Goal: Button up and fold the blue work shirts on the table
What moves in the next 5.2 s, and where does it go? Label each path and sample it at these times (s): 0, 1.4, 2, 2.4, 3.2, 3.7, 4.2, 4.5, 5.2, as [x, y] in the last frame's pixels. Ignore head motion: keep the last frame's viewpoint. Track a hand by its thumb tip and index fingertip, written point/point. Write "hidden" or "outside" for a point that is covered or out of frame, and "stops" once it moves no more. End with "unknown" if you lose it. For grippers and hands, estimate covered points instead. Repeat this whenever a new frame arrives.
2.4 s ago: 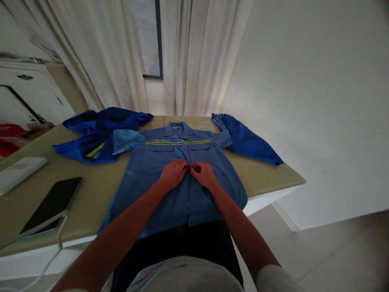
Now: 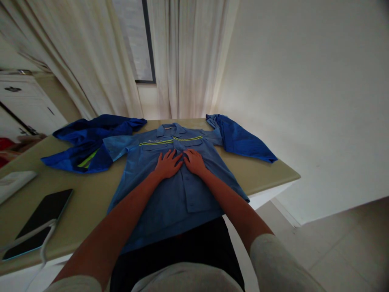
left hand: [181, 163]/[182, 155] [188, 188]/[188, 186] [184, 187]/[185, 187] [186, 185]/[189, 187] [187, 183]/[187, 179] [187, 182]/[188, 181] [187, 182]/[188, 180] [187, 183]/[189, 181] [188, 185]/[188, 185]
right hand: [185, 157]/[183, 153] [197, 179]/[193, 177] [191, 186]/[192, 186] [190, 186]/[191, 187] [189, 187]/[189, 187] [191, 185]/[190, 185] [190, 185]/[189, 184] [190, 184]/[189, 185] [190, 180]/[190, 182]

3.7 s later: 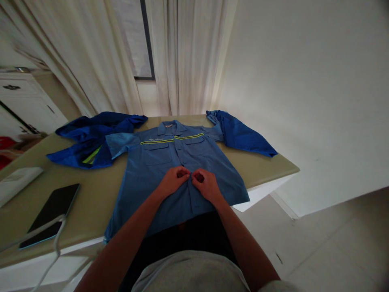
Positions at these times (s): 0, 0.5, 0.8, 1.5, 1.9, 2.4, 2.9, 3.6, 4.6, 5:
left hand: [189, 175]/[190, 174] [189, 176]/[191, 174] [190, 176]/[191, 175] [191, 179]/[191, 178] [190, 181]/[189, 180] [189, 191]/[188, 191] [190, 184]/[192, 182] [122, 147]/[105, 144] [157, 132]/[154, 128] [158, 129]/[158, 128]
right hand: [193, 178]/[192, 179] [193, 179]/[191, 177] [192, 177]/[192, 178] [193, 174]/[192, 176] [195, 179]/[192, 172] [190, 204]/[192, 182] [190, 204]/[193, 182] [186, 196]/[182, 176] [183, 131]/[183, 125] [191, 131]/[190, 131]

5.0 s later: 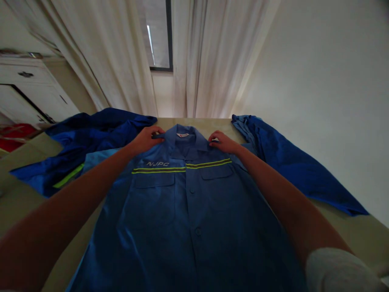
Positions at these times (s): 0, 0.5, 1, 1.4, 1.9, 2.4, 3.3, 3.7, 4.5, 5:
light blue work shirt with thin yellow stripes: [187, 207] [187, 227] [184, 235] [184, 238] [185, 242] [185, 236] stops
left hand: [165, 141]/[165, 138] [132, 160]/[140, 157] [114, 166]/[121, 158] [100, 151]/[87, 157] [116, 201]/[130, 169] [112, 190]/[124, 175] [145, 156]/[144, 159] [151, 155]/[150, 159] [147, 154]/[143, 155] [129, 177]/[126, 173]
right hand: [211, 146]/[209, 144] [226, 160]/[218, 158] [187, 172]/[187, 157] [157, 191]/[157, 169] [167, 173]/[162, 172] [170, 166]/[171, 171] [170, 169]/[173, 174] [168, 166]/[171, 170] [172, 167]/[176, 170] [174, 167]/[175, 166]

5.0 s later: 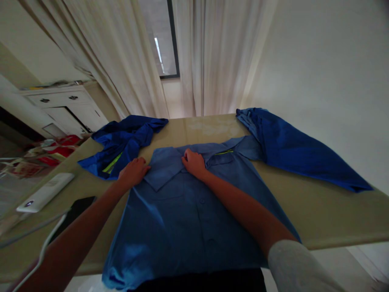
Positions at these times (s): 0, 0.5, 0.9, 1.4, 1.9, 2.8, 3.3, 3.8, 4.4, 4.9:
left hand: [149, 165]/[147, 163] [176, 160]/[174, 151] [216, 153]/[214, 146] [232, 159]/[232, 149] [233, 160]/[233, 151] [217, 139]/[222, 143] [214, 149]/[214, 155] [215, 152]/[216, 155] [219, 147]/[218, 147] [216, 150]/[224, 146]
right hand: [183, 156]/[184, 156] [238, 144]/[243, 144] [241, 152]/[247, 151] [241, 145]/[246, 138] [251, 138]/[256, 131] [242, 159]/[230, 157] [230, 159]/[230, 156] [231, 179]/[225, 157] [229, 181]/[229, 174] [231, 175]/[227, 174]

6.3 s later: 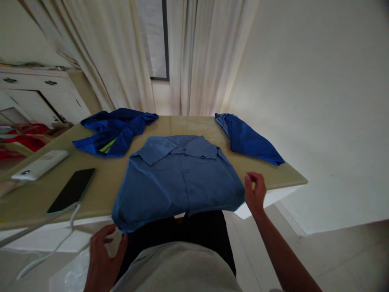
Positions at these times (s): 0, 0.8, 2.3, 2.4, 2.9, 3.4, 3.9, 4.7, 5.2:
light blue work shirt with thin yellow stripes: [179, 180] [182, 182] [178, 185] [178, 185] [178, 188] [216, 170] [236, 116] [246, 135] [246, 135]
royal blue work shirt with wide reflective stripe: [114, 131] [114, 131] [114, 131] [114, 131] [114, 131] [114, 131] [114, 131] [142, 137] [184, 161]
left hand: [127, 233]/[117, 223] [126, 241]/[127, 234] [114, 188]/[112, 184] [122, 177]/[118, 173] [152, 167]/[150, 162] [190, 155]/[189, 159] [221, 148]/[221, 150] [165, 149]/[166, 152] [166, 142]/[167, 144]
right hand: [245, 176]/[245, 173] [241, 210]/[238, 211] [241, 180]/[240, 175] [233, 170]/[234, 164] [211, 168]/[206, 157] [252, 151]/[252, 145] [221, 117]/[219, 108] [203, 146]/[202, 145] [215, 149]/[212, 146]

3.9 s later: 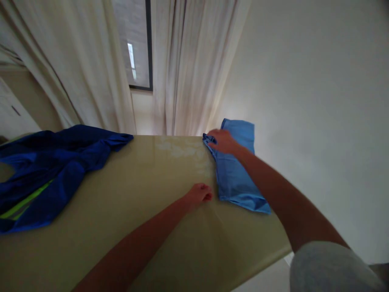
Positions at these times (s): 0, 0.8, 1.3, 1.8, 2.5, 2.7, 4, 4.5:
light blue work shirt with thin yellow stripes: [238, 169] [289, 279] stops
royal blue work shirt with wide reflective stripe: [55, 169] [96, 177] [161, 214] [163, 186] [155, 227] [150, 224] outside [162, 216]
left hand: [212, 189]/[213, 192] [131, 199]/[134, 201] [131, 193]/[135, 192] [67, 233]/[73, 211] outside/[167, 289] outside/[131, 286] unknown
right hand: [211, 147]/[209, 136] [189, 185]/[187, 179] [205, 192]/[200, 186] [244, 155]/[243, 147] [217, 233]/[211, 204] [223, 269]/[209, 215] unknown

